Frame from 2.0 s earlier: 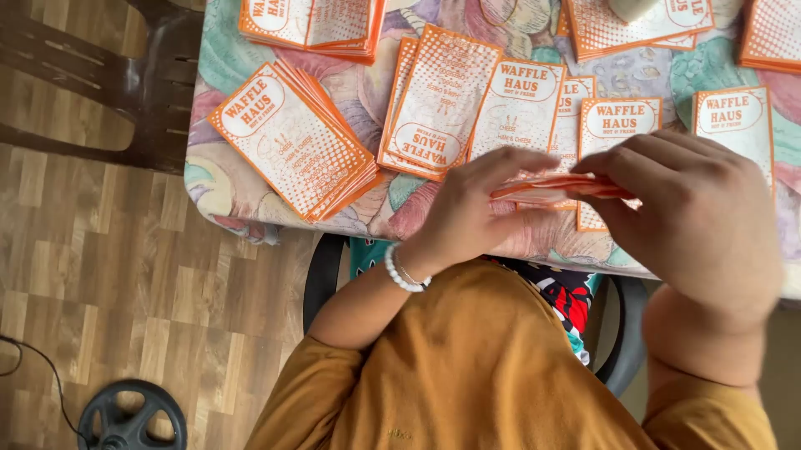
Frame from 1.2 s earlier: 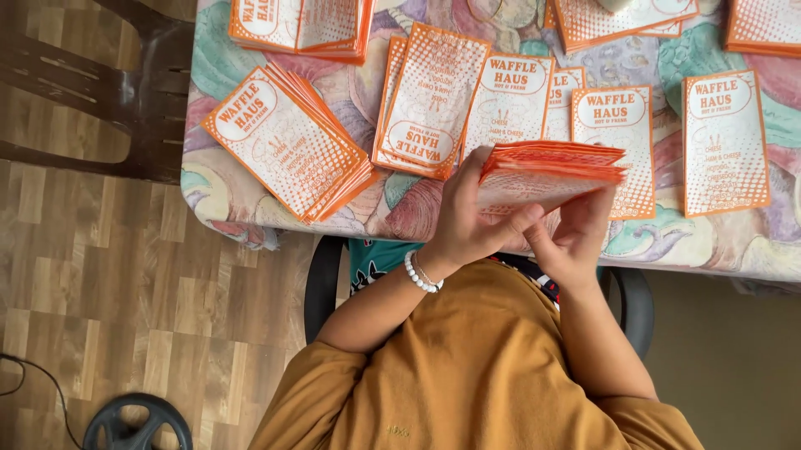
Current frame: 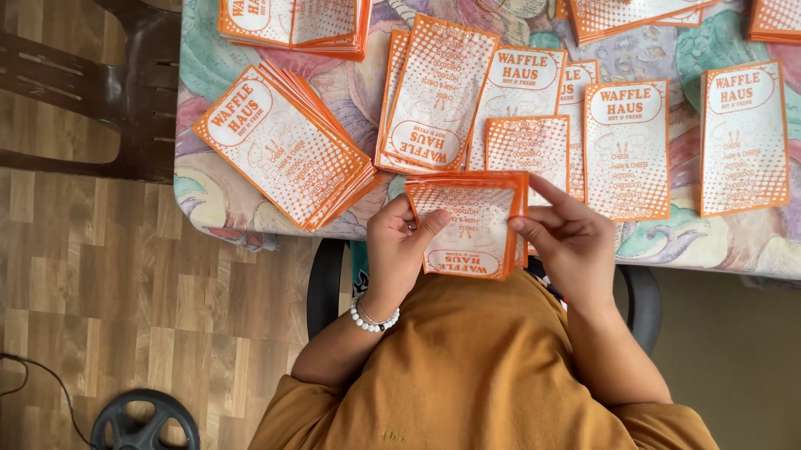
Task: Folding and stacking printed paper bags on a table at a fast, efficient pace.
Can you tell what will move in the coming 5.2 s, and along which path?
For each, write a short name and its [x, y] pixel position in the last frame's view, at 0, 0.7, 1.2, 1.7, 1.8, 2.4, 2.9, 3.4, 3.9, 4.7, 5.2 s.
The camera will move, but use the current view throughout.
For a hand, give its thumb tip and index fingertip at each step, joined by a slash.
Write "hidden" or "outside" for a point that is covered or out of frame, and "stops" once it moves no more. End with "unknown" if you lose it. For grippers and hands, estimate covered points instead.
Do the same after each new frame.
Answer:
stack of orange-and-white waffle bags: [466, 225] [454, 229] [456, 235] [461, 228] [460, 232] [458, 272] [457, 268] [437, 270] [535, 206] [532, 204] [535, 231]
thick stack of orange-and-white waffle bags: [436, 96] [436, 96] [436, 96] [436, 96] [436, 96] [436, 96] [436, 96] [436, 96] [441, 85] [451, 93] [395, 174]
Waffle Haus paper bag: hidden hidden [546, 198] [529, 142] [529, 142] hidden hidden hidden hidden hidden hidden
Waffle Haus paper bag: hidden hidden hidden [529, 206] [533, 199] [531, 186] hidden hidden hidden hidden hidden
left hand: [450, 204]/[441, 206] [434, 207]/[431, 214] [431, 214]/[425, 222] [447, 209]/[440, 218] [445, 207]/[438, 216] [433, 248]/[432, 240] [432, 253]/[416, 272] [419, 250]/[414, 258] [447, 130]/[430, 85] [456, 131]/[436, 99] [411, 200]/[383, 170]
right hand: [509, 221]/[531, 179] [554, 183]/[589, 152] [555, 194]/[577, 184] [514, 221]/[538, 182] [526, 220]/[553, 188] [503, 249]/[514, 217] [562, 185]/[592, 151] [572, 184]/[609, 154] [548, 184]/[610, 126] [533, 210]/[550, 176] [523, 149]/[509, 133]

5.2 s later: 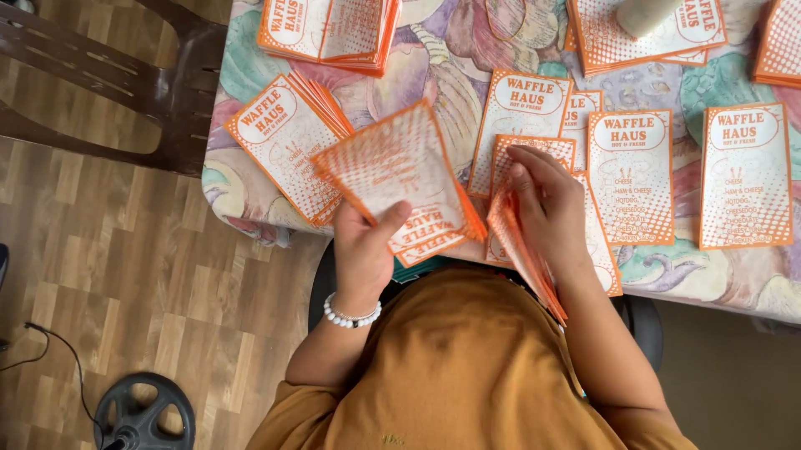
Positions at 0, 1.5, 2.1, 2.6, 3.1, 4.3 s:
stack of orange-and-white waffle bags: [526, 244] [536, 219] [480, 191] stops
thick stack of orange-and-white waffle bags: [400, 181] [417, 246] [440, 242] [446, 279] [409, 321] [392, 269]
Waffle Haus paper bag: hidden hidden hidden [489, 314] [460, 322] [539, 252]
left hand: [410, 204]/[388, 175] [414, 251]/[415, 220] [439, 243]/[425, 213] [447, 268]/[446, 236] [458, 272]/[460, 238] [369, 270]/[376, 273]
right hand: [518, 166]/[507, 150] [525, 190]/[539, 163] [487, 247]/[486, 229] [481, 314]/[483, 277] [493, 331]/[484, 330] [582, 243]/[586, 251]

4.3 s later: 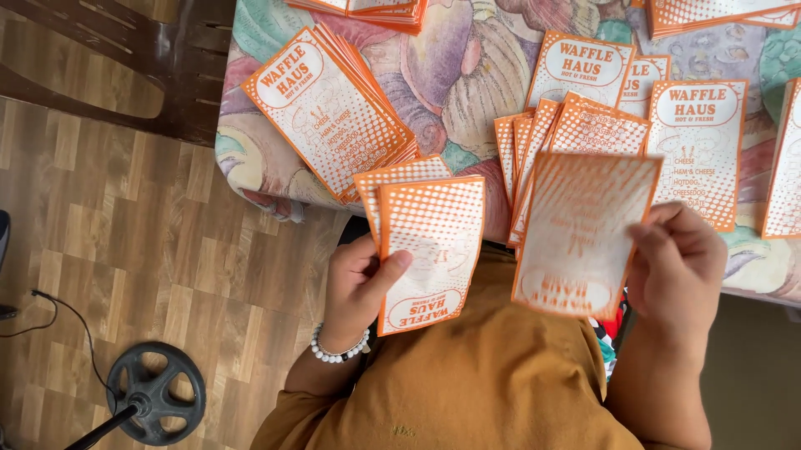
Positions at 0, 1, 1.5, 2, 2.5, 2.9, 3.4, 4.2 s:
thick stack of orange-and-white waffle bags: [428, 250] [448, 217] [480, 238] [426, 317] [468, 309] [481, 291] [472, 277] [495, 282]
Waffle Haus paper bag: [583, 235] [572, 186] stops
Waffle Haus paper bag: hidden hidden hidden [483, 293] [504, 293] [530, 293] [530, 285] [643, 248]
left hand: [406, 252]/[411, 254] [427, 274]/[459, 236] [492, 267]/[459, 213] [474, 266]/[497, 246] [474, 270]/[515, 286] [487, 297]/[502, 307] [490, 311]/[512, 306] [461, 311]/[489, 293]
right hand: [637, 226]/[642, 236] [446, 311]/[463, 258] [522, 265]/[513, 259] [512, 284]/[517, 281] [542, 389]/[514, 356] [560, 320]/[599, 276] [576, 310]/[579, 317] [730, 232]/[715, 239]

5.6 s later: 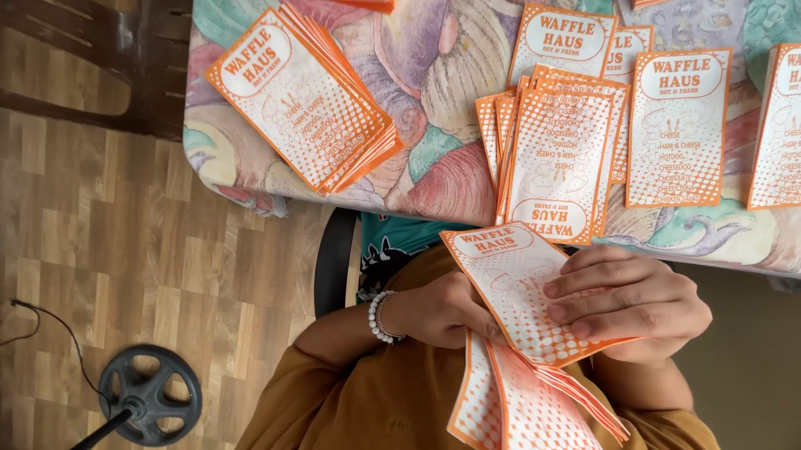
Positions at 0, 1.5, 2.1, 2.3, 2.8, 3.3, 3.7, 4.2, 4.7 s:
thick stack of orange-and-white waffle bags: [526, 400] [550, 419] [549, 420] [549, 420] [551, 395] [551, 399] [551, 397] [550, 393] [544, 387]
Waffle Haus paper bag: [532, 294] [535, 313] [537, 314] [541, 311] [557, 300] [554, 299] [556, 296] [559, 288] [575, 289]
left hand: [490, 341]/[516, 345] [506, 356]/[540, 372] [517, 348]/[552, 377] [513, 344]/[548, 373] [517, 341]/[556, 362] [509, 336]/[552, 363] [509, 336]/[554, 359] [512, 331]/[556, 354] [508, 315]/[564, 352]
right hand: [600, 343]/[575, 333] [620, 347]/[602, 348] [624, 343]/[607, 338] [627, 340]/[608, 335] [635, 332]/[612, 323] [632, 335]/[612, 322] [645, 320]/[615, 318] [644, 315]/[618, 310] [648, 325]/[637, 293]

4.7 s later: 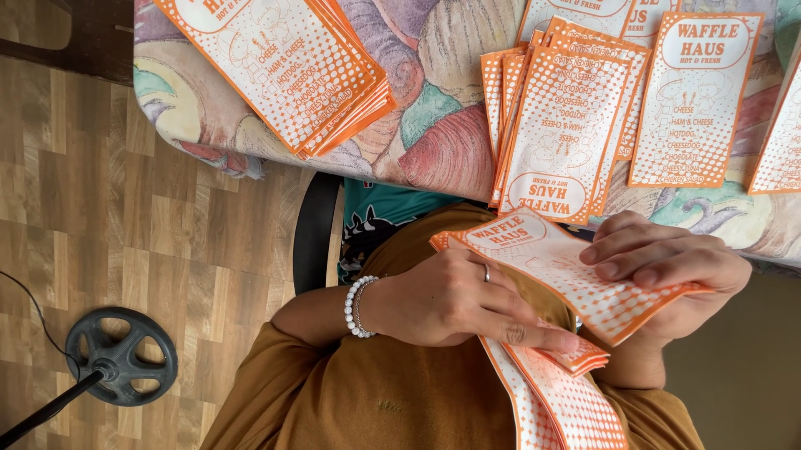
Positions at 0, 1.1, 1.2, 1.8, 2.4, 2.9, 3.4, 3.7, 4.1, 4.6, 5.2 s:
thick stack of orange-and-white waffle bags: [541, 375] [346, 298] [347, 281] [494, 288] [488, 273] [507, 286] [514, 284] [515, 279] [510, 259] stops
Waffle Haus paper bag: [573, 273] [596, 147] [592, 140] [583, 133] stops
left hand: [505, 299]/[565, 341] [323, 264]/[366, 292] [320, 240]/[369, 269] [442, 255]/[486, 247] [491, 267]/[506, 256] [484, 275]/[515, 260] [483, 273]/[514, 265] [463, 271]/[508, 254] [501, 265]/[534, 253] [501, 283]/[533, 261] [491, 286]/[528, 264]
right hand: [653, 317]/[643, 282] [607, 80]/[671, 24] [594, 77]/[651, 16] [562, 308]/[551, 267] [539, 292]/[530, 289] [548, 282]/[539, 280] [560, 275]/[551, 276] [648, 278]/[645, 266] [583, 310]/[587, 282] [574, 312]/[562, 292] [581, 317]/[544, 303]

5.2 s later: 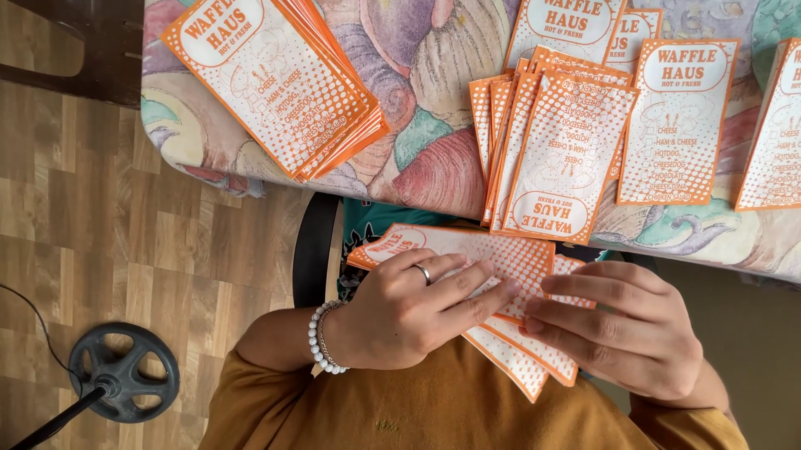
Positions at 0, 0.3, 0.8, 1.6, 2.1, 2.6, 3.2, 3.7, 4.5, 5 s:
stack of orange-and-white waffle bags: [523, 148] [523, 148] [523, 148] [584, 178] [514, 206] [529, 215] [534, 173] [497, 146] [484, 172] [476, 169]
thick stack of orange-and-white waffle bags: [488, 281] [485, 350] [443, 195] [497, 161] [462, 215] [473, 249] [502, 220] [485, 215] [469, 221] [441, 225]
Waffle Haus paper bag: hidden hidden hidden [555, 95] [555, 95] [548, 153] [577, 121] [604, 106] [658, 9] [658, 9]
left hand: [476, 309]/[512, 287] [431, 289]/[461, 289] [453, 190]/[458, 144] [491, 156]/[493, 149] [459, 193]/[457, 182] [446, 209]/[454, 189] [455, 152]/[478, 151] [418, 151]/[451, 164] [440, 209]/[432, 188] [402, 201]/[418, 192]
right hand: [562, 339]/[527, 325] [629, 275]/[657, 225] [554, 170]/[630, 106] [638, 156]/[658, 116] [546, 230]/[541, 191] [573, 124]/[613, 110] [581, 215]/[567, 153] [587, 158]/[589, 156] [546, 205]/[566, 172] [556, 214]/[584, 126]

